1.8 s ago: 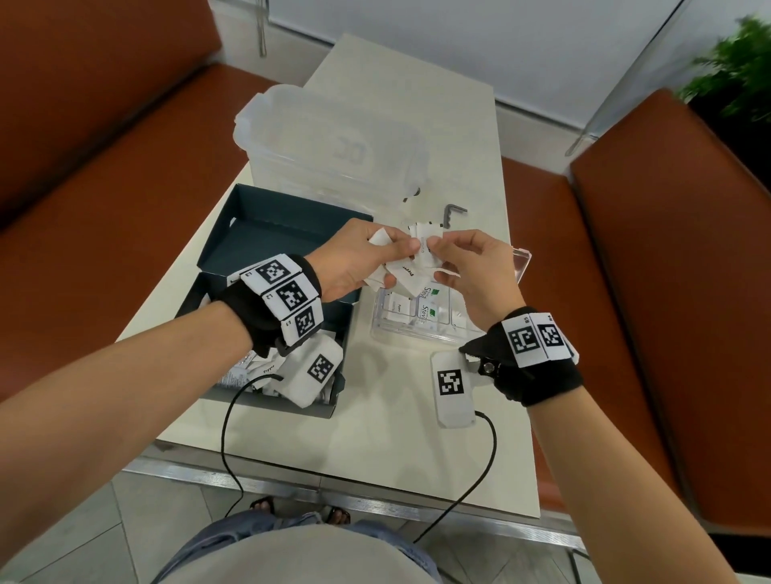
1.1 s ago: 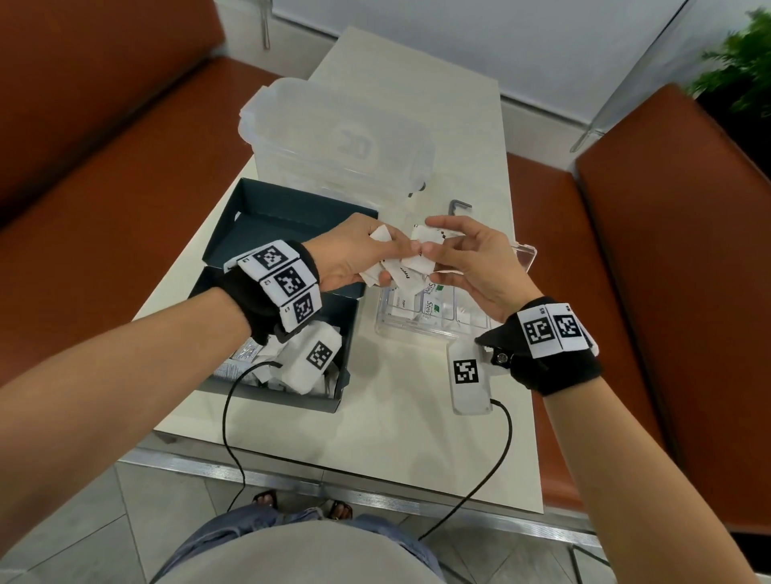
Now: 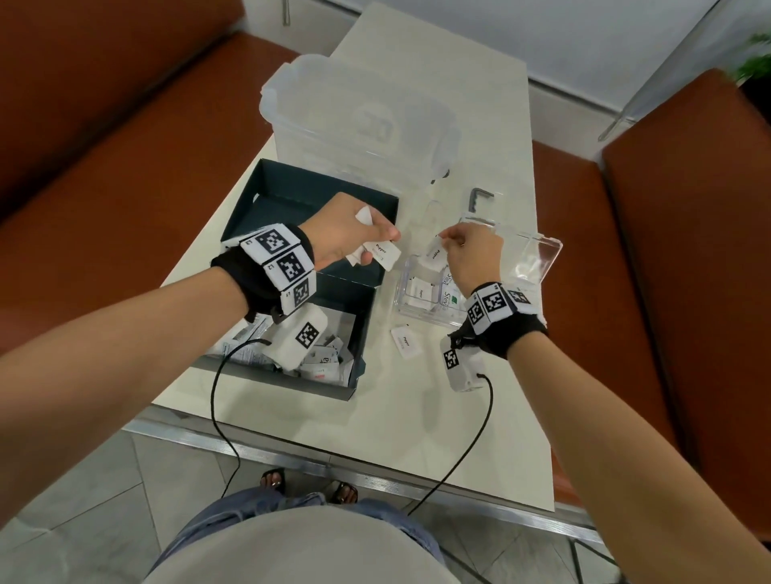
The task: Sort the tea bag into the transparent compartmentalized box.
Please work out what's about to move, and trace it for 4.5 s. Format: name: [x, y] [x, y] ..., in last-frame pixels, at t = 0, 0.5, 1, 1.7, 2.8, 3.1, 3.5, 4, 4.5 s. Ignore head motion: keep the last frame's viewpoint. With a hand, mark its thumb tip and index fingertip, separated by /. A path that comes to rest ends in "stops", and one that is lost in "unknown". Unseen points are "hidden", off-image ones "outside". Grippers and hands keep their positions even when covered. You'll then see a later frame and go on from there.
bunch of white sachets: [375, 248] [368, 256] [367, 256] [366, 274] [388, 277] [393, 256] [379, 243] stops
white sachet with black print: [406, 342] [406, 342] [406, 342] hidden [419, 278] [421, 256] [433, 259] hidden hidden
left hand: [396, 233]/[396, 237] [387, 239]/[388, 244] [386, 240]/[389, 244] [381, 271]/[389, 268] [425, 281]/[409, 296] [425, 266]/[411, 269] [409, 242]/[401, 246] [410, 241]/[405, 246] [398, 238]/[408, 238]
right hand: [451, 240]/[439, 236] [442, 261]/[433, 257] [443, 270]/[434, 259] [415, 345]/[394, 321] [400, 296]/[417, 273] [428, 246]/[421, 239] [445, 246]/[441, 244] [436, 258]/[425, 259] [433, 262]/[433, 252]

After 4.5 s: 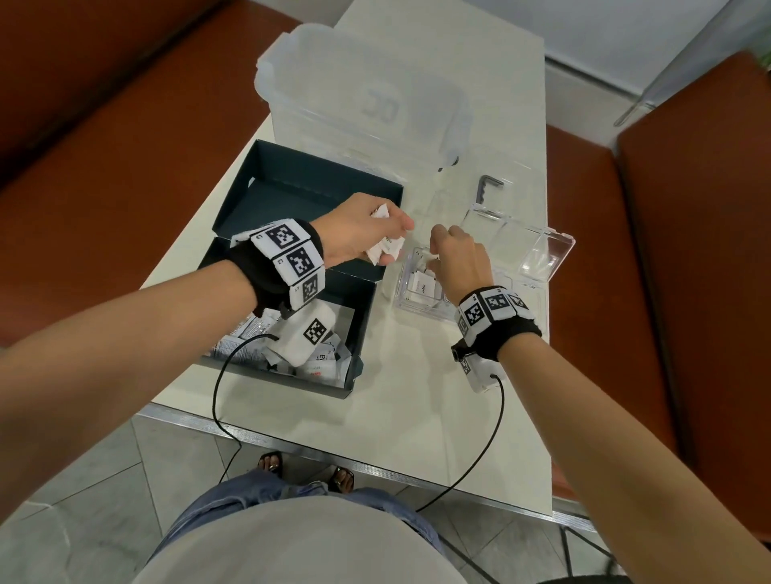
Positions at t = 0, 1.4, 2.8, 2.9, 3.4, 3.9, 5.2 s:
bunch of white sachets: [384, 241] [393, 249] [375, 244] [377, 242] [401, 243] [418, 236] [454, 247]
white sachet with red print: hidden hidden hidden [382, 236] [424, 236] [479, 240] [528, 317]
white pepper sachet: hidden hidden hidden hidden hidden [439, 232] [472, 245]
left hand: [401, 231]/[411, 231] [425, 219]/[425, 227] [399, 215]/[404, 224] [395, 213]/[403, 223] [419, 214]/[422, 214] [430, 250]/[434, 222] [458, 258]/[461, 233]
right hand: [437, 255]/[437, 245] [441, 239]/[444, 241] [445, 268]/[431, 245] [444, 259]/[434, 242] [422, 233]/[427, 230] [486, 231]/[487, 230] [526, 303]/[512, 304]

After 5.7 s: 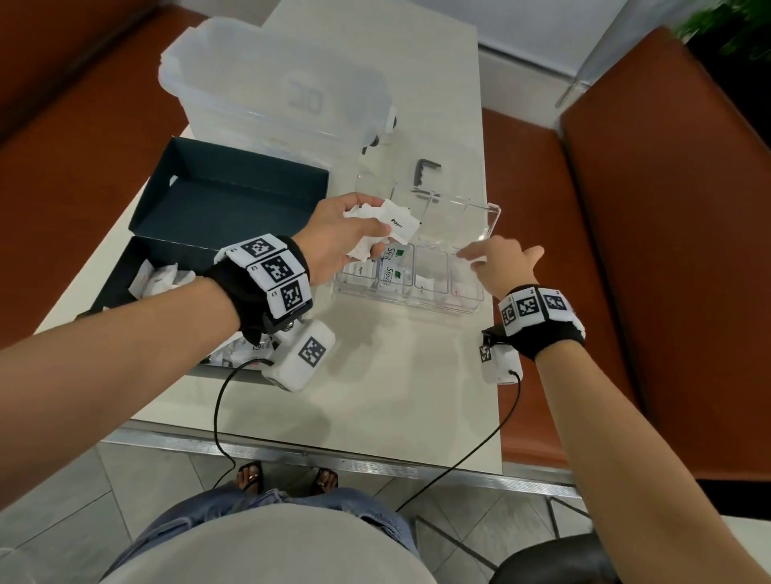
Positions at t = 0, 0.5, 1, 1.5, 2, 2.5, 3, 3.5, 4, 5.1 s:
bunch of white sachets: [383, 225] [382, 217] [345, 209] [325, 206] [319, 203] [300, 208] [295, 208] [296, 207] [302, 207] [312, 223]
white pepper sachet: [401, 223] [412, 213] [388, 191] [366, 196] [356, 192] hidden hidden hidden hidden hidden
left hand: [387, 234]/[387, 210] [402, 226]/[397, 204] [370, 210]/[366, 193] [349, 211]/[345, 191] [344, 205]/[342, 188] [318, 207]/[317, 192] [311, 206]/[310, 192] [313, 207]/[311, 193] [320, 209]/[315, 193] [325, 202]/[330, 199]
right hand: [480, 259]/[457, 255] [422, 211]/[424, 202] [404, 192]/[407, 184] [385, 181]/[379, 175] [368, 190]/[372, 180] [370, 222]/[361, 225] [367, 239]/[361, 235] [363, 236]/[361, 240] [351, 186]/[356, 191] [379, 231]/[371, 232]

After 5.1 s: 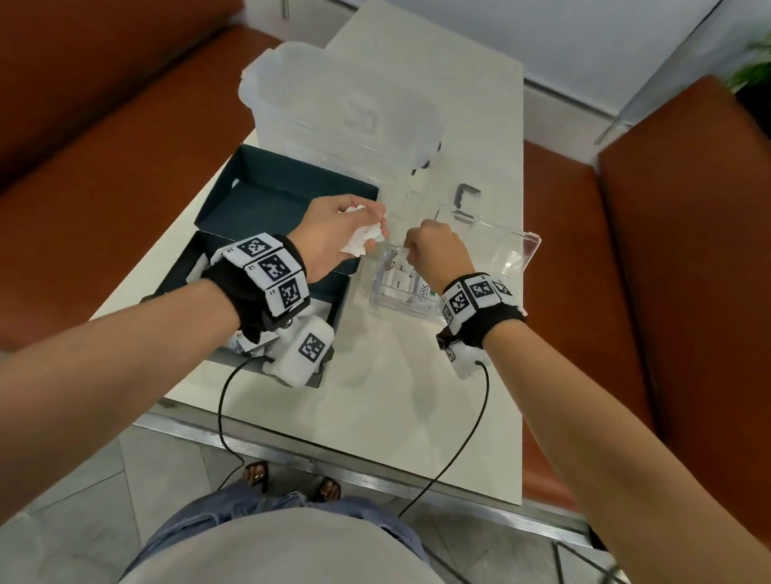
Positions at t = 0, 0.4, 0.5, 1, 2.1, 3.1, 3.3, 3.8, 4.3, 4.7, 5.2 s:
bunch of white sachets: [364, 235] [361, 234] [363, 234] [372, 234] [365, 235] [462, 257] [466, 262] stops
white sachet with red print: hidden hidden hidden hidden hidden [501, 256] [505, 260] [513, 266] [504, 304] [495, 311] [500, 313]
left hand: [379, 217]/[383, 214] [376, 214]/[380, 212] [382, 212]/[384, 213] [386, 207]/[393, 216] [371, 201]/[386, 220] [486, 258]/[491, 243] [492, 258]/[499, 245] [496, 261]/[495, 252] [494, 263]/[487, 256] [493, 263]/[488, 256] [489, 243]/[489, 252]
right hand: [422, 248]/[413, 249] [418, 256]/[405, 251] [416, 256]/[405, 255] [394, 271]/[389, 273] [407, 250]/[404, 250] [510, 254]/[507, 247] [509, 258]/[504, 255] [522, 259]/[517, 259] [511, 281]/[498, 284] [489, 302]/[478, 305] [487, 302]/[488, 293]

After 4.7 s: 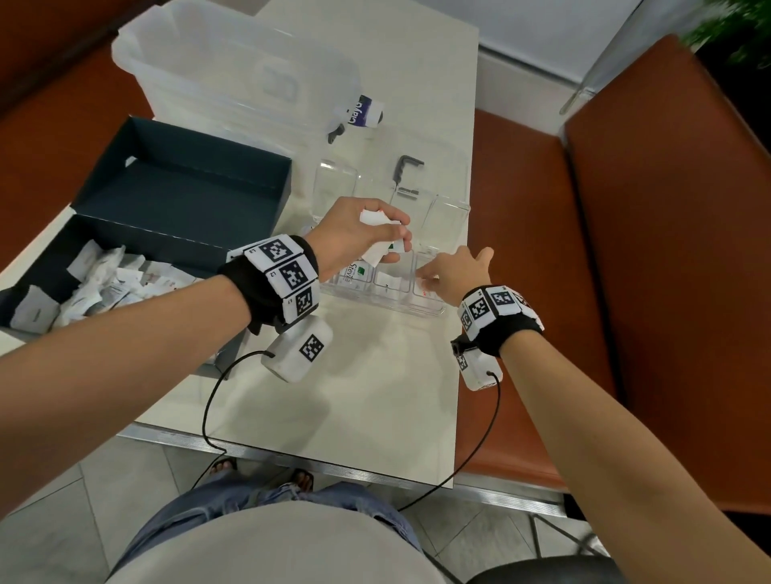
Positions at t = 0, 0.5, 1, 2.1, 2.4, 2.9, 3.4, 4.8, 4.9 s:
bunch of white sachets: [381, 237] [377, 238] [382, 220] [321, 207] [323, 211] [324, 208] [357, 228] [376, 231] [377, 229]
white sachet with red print: hidden hidden hidden [341, 169] [344, 169] [341, 179] [384, 205] [428, 285] [428, 285]
left hand: [406, 233]/[404, 226] [398, 211]/[403, 221] [370, 230]/[401, 216] [338, 202]/[346, 180] [333, 187]/[350, 181] [334, 190]/[350, 178] [372, 214]/[381, 208] [369, 226]/[395, 218] [368, 230]/[394, 211]
right hand: [423, 279]/[414, 282] [418, 278]/[421, 268] [391, 208]/[401, 200] [350, 186]/[355, 185] [348, 187]/[355, 188] [355, 164]/[356, 159] [398, 194]/[394, 188] [427, 244]/[421, 245] [418, 217]/[414, 217]

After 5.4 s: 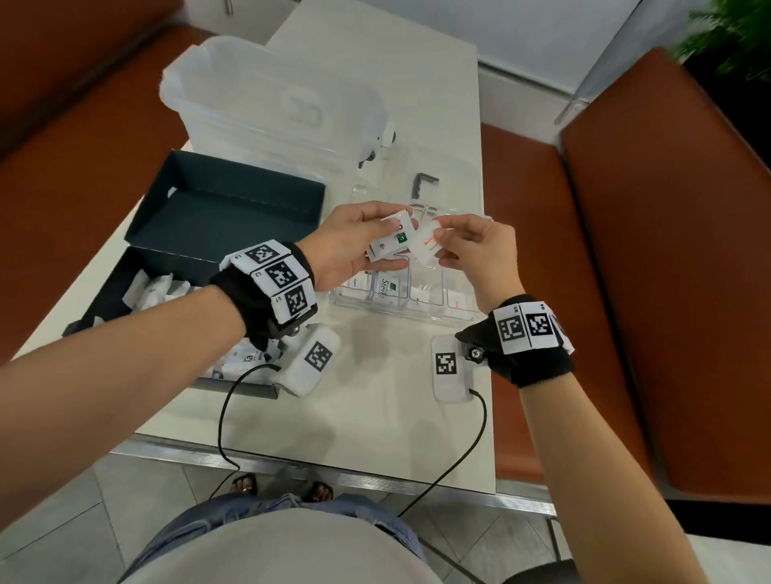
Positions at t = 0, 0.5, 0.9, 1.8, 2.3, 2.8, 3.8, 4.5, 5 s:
white sachet with red print: [426, 241] [462, 286] [458, 296] [456, 300] hidden hidden hidden hidden hidden
white and green Stevia sachet: [392, 237] [367, 238] [369, 239] [404, 233] [404, 231] [411, 220] [383, 272] [385, 276] hidden
left hand: [398, 227]/[411, 219] [374, 229]/[385, 221] [376, 231]/[387, 223] [404, 239]/[406, 216] [391, 230]/[397, 219] [380, 218]/[384, 207] [358, 229]/[369, 220] [329, 217]/[340, 212] [146, 261]/[151, 243]
right hand: [437, 232]/[435, 223] [470, 264]/[459, 268] [463, 291]/[447, 287] [416, 217]/[417, 221] [423, 219]/[424, 208] [425, 214]/[426, 207] [385, 281]/[381, 275] [385, 222]/[379, 216] [187, 293]/[196, 282]

